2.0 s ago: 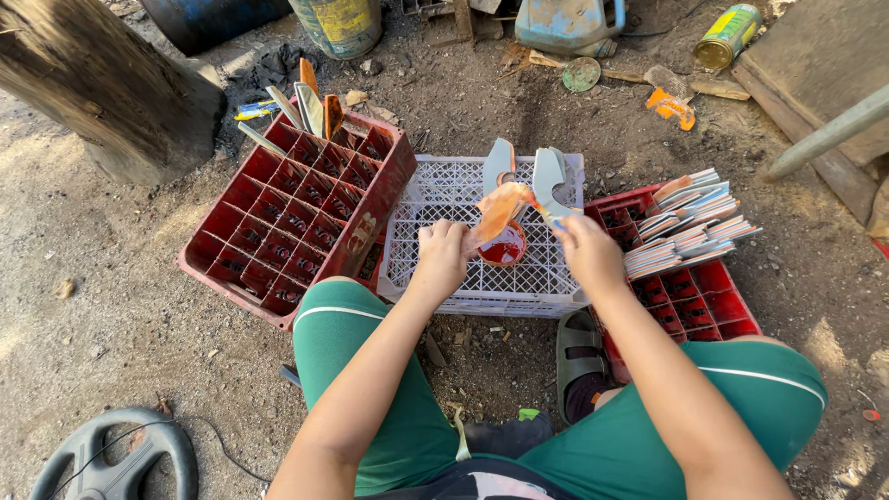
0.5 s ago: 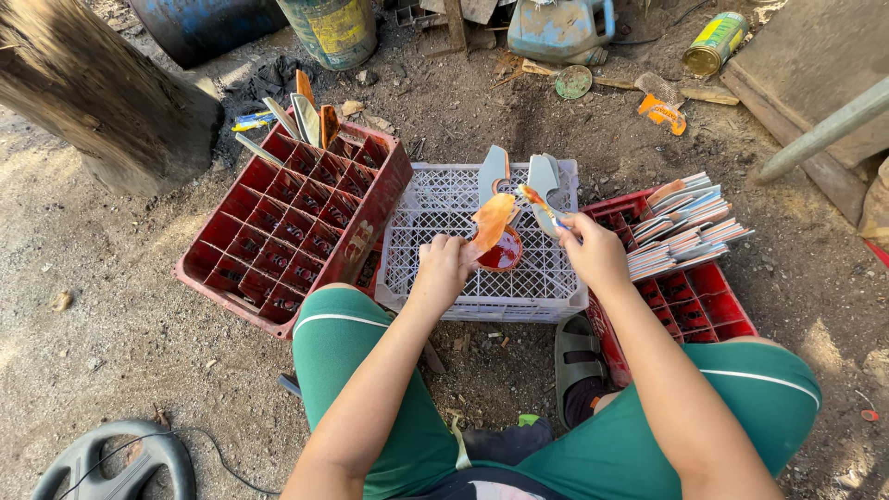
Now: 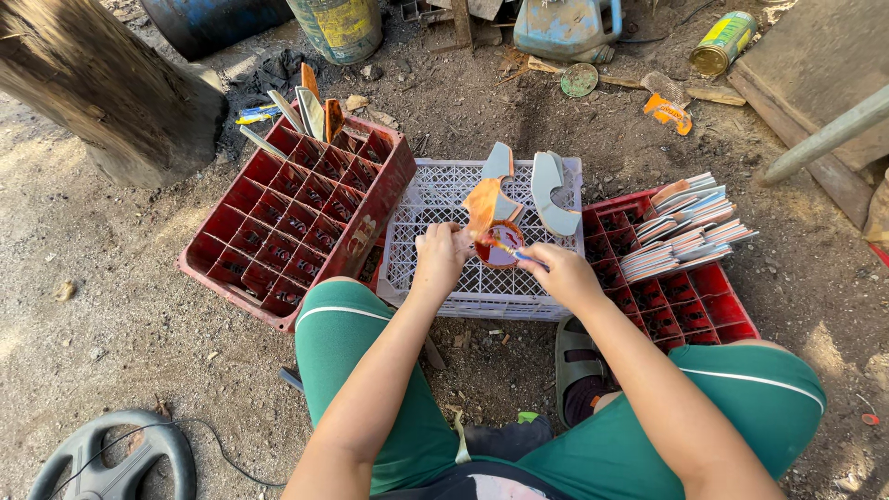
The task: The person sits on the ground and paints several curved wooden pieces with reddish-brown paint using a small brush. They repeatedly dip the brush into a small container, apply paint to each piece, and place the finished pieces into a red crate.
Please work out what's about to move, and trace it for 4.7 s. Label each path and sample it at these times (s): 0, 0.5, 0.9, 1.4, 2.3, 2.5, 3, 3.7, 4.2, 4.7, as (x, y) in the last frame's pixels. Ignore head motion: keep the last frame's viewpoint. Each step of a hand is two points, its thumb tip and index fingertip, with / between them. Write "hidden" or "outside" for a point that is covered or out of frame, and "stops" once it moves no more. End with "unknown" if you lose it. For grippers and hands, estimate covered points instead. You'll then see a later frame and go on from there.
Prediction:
curved wooden piece coated orange-brown: (479, 208) (492, 216) (505, 228) (510, 232) (486, 209) (493, 209) (485, 209) (500, 218) (496, 210) (463, 204)
small blue-handled paintbrush: (507, 249) (527, 236) (530, 236) (533, 235) (516, 237) (543, 211) (511, 240) (536, 228) (524, 230) (541, 206)
left hand: (473, 254)/(458, 226) (472, 247)/(448, 194) (482, 259)/(448, 199) (487, 259)/(452, 200) (474, 251)/(419, 206) (478, 242)/(433, 220) (476, 243)/(430, 222) (464, 250)/(446, 204) (458, 253)/(438, 202) (448, 229)/(463, 225)
right hand: (524, 262)/(525, 249) (535, 250)/(540, 240) (540, 243)/(545, 233) (545, 245)/(549, 235) (535, 253)/(532, 247) (558, 232)/(550, 231) (531, 253)/(526, 247) (542, 247)/(548, 236) (534, 248)/(539, 236) (550, 228)/(552, 220)

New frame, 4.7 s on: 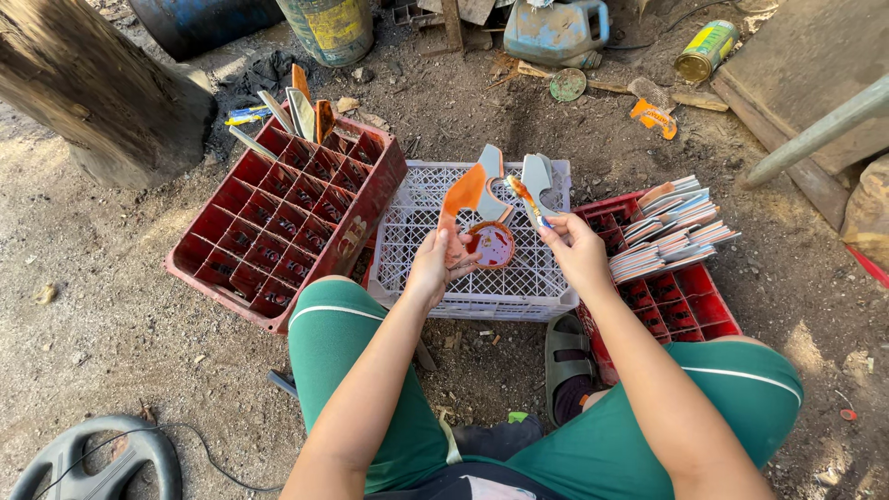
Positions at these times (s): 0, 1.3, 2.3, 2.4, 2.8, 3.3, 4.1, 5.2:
curved wooden piece coated orange-brown: (457, 206) (457, 218) (515, 261) (515, 266) (497, 241) (489, 236) (487, 237) (480, 240)
small blue-handled paintbrush: (533, 208) (532, 217) (542, 215) (538, 217) (557, 196) (528, 232) (501, 254) (520, 237)
left hand: (442, 230)/(457, 227) (455, 234)/(467, 228) (474, 281)/(492, 242) (471, 275)/(490, 247) (463, 271)/(466, 249) (458, 259)/(457, 248) (459, 266)/(461, 248) (452, 265)/(453, 252)
right hand: (542, 230)/(545, 222) (520, 241)/(514, 248) (544, 242)/(542, 239) (543, 244)/(540, 241) (558, 223)/(556, 228) (527, 254)/(527, 241) (527, 253)/(528, 242) (520, 254)/(528, 248)

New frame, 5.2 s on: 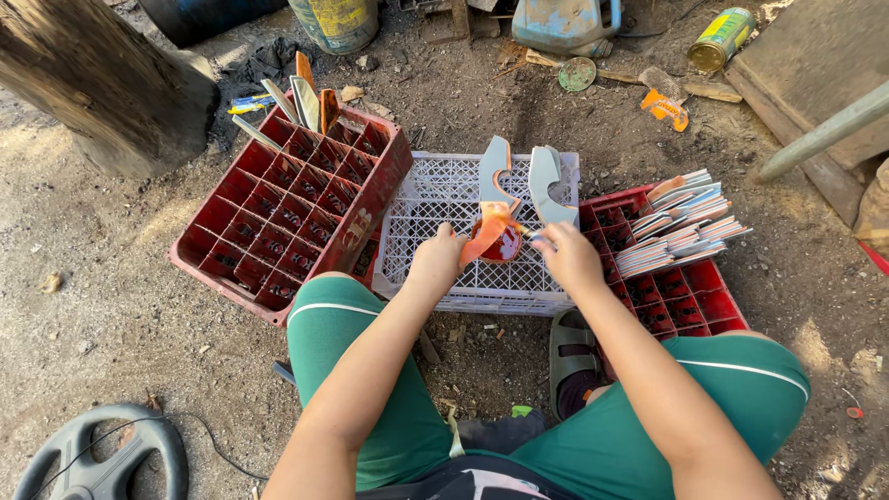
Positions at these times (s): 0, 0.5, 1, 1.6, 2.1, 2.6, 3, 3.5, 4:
curved wooden piece coated orange-brown: (486, 235) (488, 237) (498, 246) (462, 219) (455, 237) (473, 244) (480, 250) (478, 246) (475, 244)
left hand: (457, 260)/(458, 247) (457, 258)/(460, 247) (459, 264)/(467, 253) (447, 247)/(443, 235) (449, 236)/(468, 236) (460, 245)/(484, 245) (468, 249)/(489, 249) (466, 250)/(487, 247) (461, 245)/(483, 244)

